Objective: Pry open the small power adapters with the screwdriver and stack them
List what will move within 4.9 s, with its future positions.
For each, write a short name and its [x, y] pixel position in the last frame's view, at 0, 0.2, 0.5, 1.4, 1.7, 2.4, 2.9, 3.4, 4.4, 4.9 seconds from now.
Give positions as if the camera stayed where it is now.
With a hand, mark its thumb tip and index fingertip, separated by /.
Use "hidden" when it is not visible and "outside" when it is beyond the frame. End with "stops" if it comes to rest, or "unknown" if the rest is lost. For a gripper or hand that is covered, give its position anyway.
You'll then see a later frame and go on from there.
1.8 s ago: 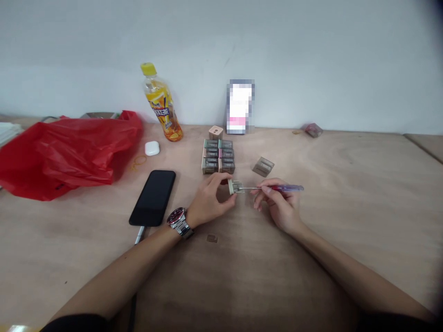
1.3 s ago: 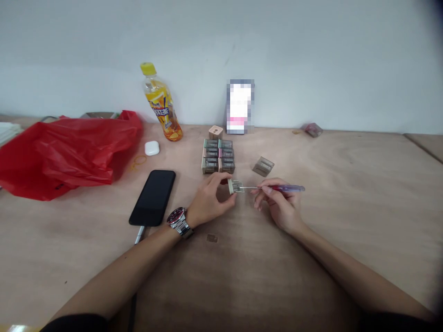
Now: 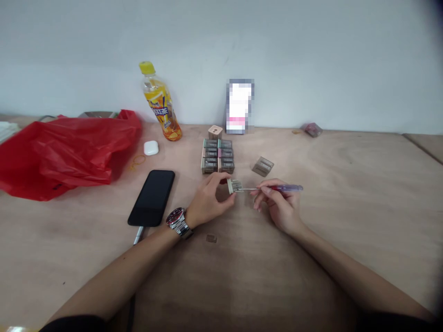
purple and red screwdriver: [275, 188] [274, 187] [272, 185] [263, 177] [248, 179] [255, 182] [258, 181] stops
left hand: [233, 193]/[233, 178] [233, 194]/[234, 178] [233, 193]/[237, 178] [233, 196]/[242, 187] [234, 197]/[241, 188] stops
right hand: [264, 188]/[260, 188] [263, 187]/[260, 187] [262, 183]/[261, 186] [252, 184]/[251, 183] [241, 186]/[245, 185] [253, 179]/[259, 178] [261, 175]/[262, 176] [259, 177]/[256, 173] [257, 180]/[263, 180] [260, 179]/[264, 182]

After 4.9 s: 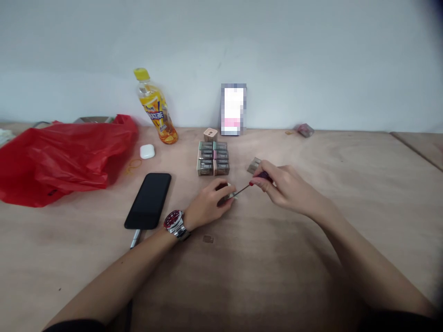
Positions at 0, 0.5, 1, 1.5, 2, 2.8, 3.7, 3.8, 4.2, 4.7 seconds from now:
right hand: [253, 179]/[257, 182] [250, 182]/[256, 185] [249, 180]/[252, 180] [246, 184]/[243, 174] [242, 181]/[255, 186] [237, 188]/[237, 192] [240, 189]/[238, 193] [240, 190]/[239, 194] [241, 192]/[239, 196] [247, 189]/[245, 194]

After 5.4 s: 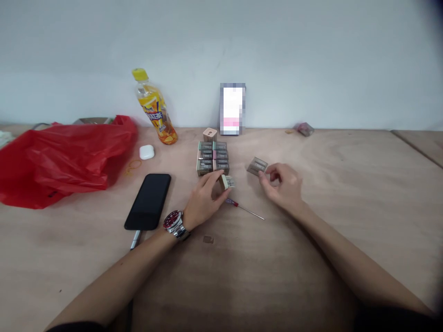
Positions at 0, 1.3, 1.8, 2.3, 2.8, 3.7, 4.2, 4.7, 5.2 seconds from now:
pale green adapter body: [227, 182] [232, 188] [233, 188] [232, 191] [225, 183] [201, 179] stops
smoky clear plastic cover: [257, 167] [242, 188] [242, 188] [240, 191] [233, 183] [207, 178] stops
peach pink adapter body: [210, 133] [210, 133] [210, 133] [210, 133] [210, 133] [210, 133] [210, 133] [208, 133] [236, 148]
smoky clear plastic cover: [210, 139] [210, 139] [210, 139] [210, 139] [210, 139] [210, 139] [210, 139] [220, 147] [232, 157]
left hand: [228, 190]/[226, 171] [234, 199]/[233, 176] [235, 201]/[234, 180] [233, 200]/[232, 182] [226, 191]/[227, 172] [198, 176]/[191, 164] [199, 165]/[206, 166] unknown
right hand: [258, 176]/[266, 176] [243, 197]/[238, 179] [242, 199]/[236, 181] [239, 201]/[232, 183] [235, 193]/[228, 175] [210, 183]/[208, 175] [208, 183]/[209, 174] [208, 135]/[212, 129] [228, 143]/[231, 139]

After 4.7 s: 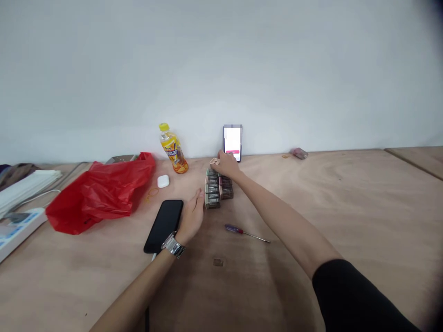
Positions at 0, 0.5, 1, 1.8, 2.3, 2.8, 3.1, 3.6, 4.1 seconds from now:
purple and red screwdriver: [244, 232] [244, 232] [263, 246] [264, 251] stops
peach pink adapter body: [215, 162] [237, 175] [244, 209] [235, 218] [233, 218] [229, 215] stops
smoky clear plastic cover: [225, 175] [235, 183] [253, 207] [243, 217] [246, 215] [247, 210] [243, 214] [249, 206] [253, 193]
right hand: [215, 164]/[217, 159] [231, 172]/[234, 168] [246, 219]/[245, 196] [242, 225]/[234, 211] [247, 223]/[239, 210] [250, 218]/[243, 206] [249, 220]/[241, 208] [251, 213]/[247, 201] [262, 200]/[264, 191]

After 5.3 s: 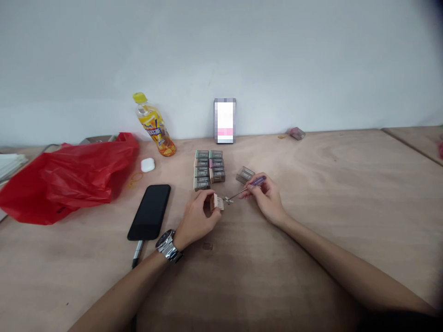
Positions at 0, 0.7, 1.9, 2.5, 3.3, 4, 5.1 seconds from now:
purple and red screwdriver: [249, 187] [250, 188] [251, 188] [237, 201] stops
left hand: [216, 207]/[217, 194] [220, 208]/[222, 194] [222, 208]/[226, 208] [221, 207]/[226, 204] [220, 208]/[224, 205] [219, 208]/[222, 205] [223, 211]/[224, 194]
right hand: [249, 184]/[252, 184] [249, 185]/[253, 184] [250, 188]/[252, 186] [249, 207]/[235, 203] [240, 205]/[227, 206] [232, 205]/[231, 206] [236, 197]/[236, 204]

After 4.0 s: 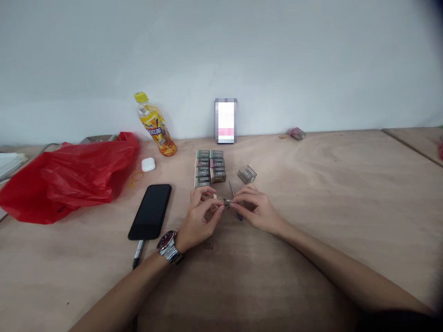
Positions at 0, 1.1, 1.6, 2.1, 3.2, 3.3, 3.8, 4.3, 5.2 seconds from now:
purple and red screwdriver: [235, 199] [235, 199] [235, 199] [235, 199] [235, 199] [235, 202] [235, 206] [244, 198] [241, 195]
peach pink adapter body: [217, 199] [227, 203] [227, 204] [228, 203] [221, 198] [221, 197] [217, 194] stops
left hand: [220, 208]/[223, 204] [224, 211]/[225, 194] [226, 213]/[227, 196] [228, 213]/[224, 195] [223, 207]/[219, 191] [223, 207]/[218, 190] [220, 203]/[213, 188] stops
right hand: [233, 205]/[232, 206] [237, 197]/[237, 204] [234, 199]/[237, 205] [239, 198]/[238, 196] [247, 201]/[235, 199] [244, 205]/[233, 206] [239, 210]/[238, 212] [246, 202]/[239, 198] [238, 200]/[239, 198]

